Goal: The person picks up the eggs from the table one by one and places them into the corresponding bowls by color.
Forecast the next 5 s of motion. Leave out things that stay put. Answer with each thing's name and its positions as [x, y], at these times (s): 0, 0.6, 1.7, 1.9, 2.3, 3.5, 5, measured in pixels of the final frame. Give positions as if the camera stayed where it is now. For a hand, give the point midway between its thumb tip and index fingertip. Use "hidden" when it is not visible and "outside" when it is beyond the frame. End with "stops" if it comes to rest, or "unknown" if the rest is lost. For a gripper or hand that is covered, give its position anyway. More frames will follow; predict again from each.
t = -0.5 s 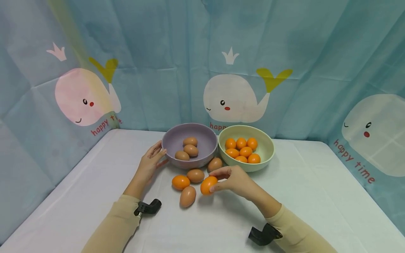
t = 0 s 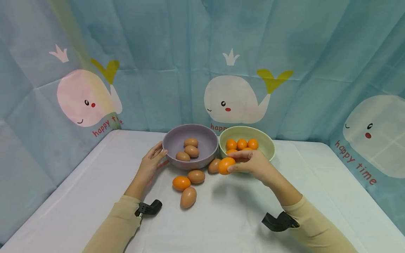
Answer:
orange egg: [227, 166] [237, 148] [241, 144] [241, 145] [240, 145] [240, 147] [239, 149]
right hand: [224, 162] [234, 144] [238, 141] [238, 142] [237, 144] [238, 144] [218, 157]

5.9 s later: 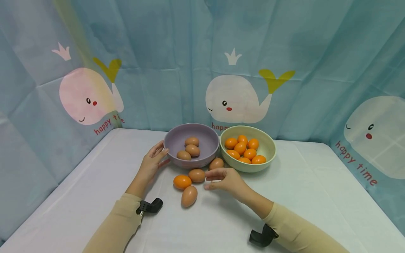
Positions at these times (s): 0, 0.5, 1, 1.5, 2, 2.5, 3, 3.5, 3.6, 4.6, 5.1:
brown egg: [189, 196] [189, 196] [189, 196] [189, 197] [189, 198] [189, 199] [194, 179] [198, 156] [197, 154] [189, 150] [188, 152]
right hand: [201, 182] [193, 191] [187, 194] [186, 195] [187, 195] [186, 196] [191, 176] [195, 153] [195, 152] [186, 147] [184, 151]

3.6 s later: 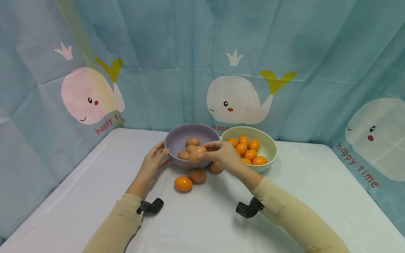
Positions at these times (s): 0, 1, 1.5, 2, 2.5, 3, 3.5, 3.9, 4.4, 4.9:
brown egg: [198, 155] [190, 150] [189, 152] [188, 154] stops
right hand: [196, 152] [187, 147] [185, 151] [184, 155] [185, 151] [190, 151] [182, 165] [179, 173] [177, 179] [177, 182]

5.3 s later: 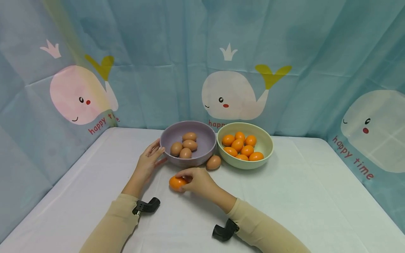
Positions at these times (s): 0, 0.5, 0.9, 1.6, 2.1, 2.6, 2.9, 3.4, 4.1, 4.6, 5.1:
orange egg: [178, 183] [177, 187] [177, 186] [180, 174] [191, 158] [209, 142] [219, 138] [232, 139] [239, 146] stops
right hand: [173, 185] [171, 188] [172, 187] [176, 176] [187, 159] [207, 142] [217, 137] [231, 138] [238, 144] stops

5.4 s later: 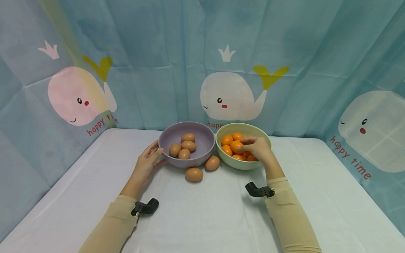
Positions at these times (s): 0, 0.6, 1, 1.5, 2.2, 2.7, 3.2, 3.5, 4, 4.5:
brown egg: [194, 174] [194, 174] [194, 174] [194, 174] [194, 174] [194, 175] [194, 175] [195, 175] [198, 163] [193, 149]
right hand: [236, 145] [238, 140] [225, 138] [204, 151] [196, 173] [194, 175] [191, 175] [192, 175] [195, 163] [191, 149]

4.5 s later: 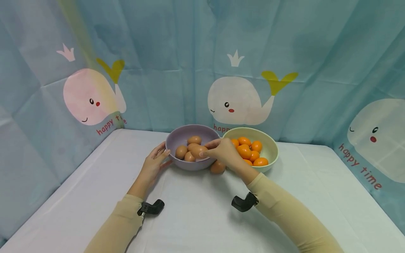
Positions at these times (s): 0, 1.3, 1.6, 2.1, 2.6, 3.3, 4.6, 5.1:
brown egg: [200, 152] [193, 148] [193, 149] [194, 153] stops
right hand: [197, 151] [189, 147] [190, 149] [192, 154] [193, 147] [212, 163] [214, 175] [210, 173]

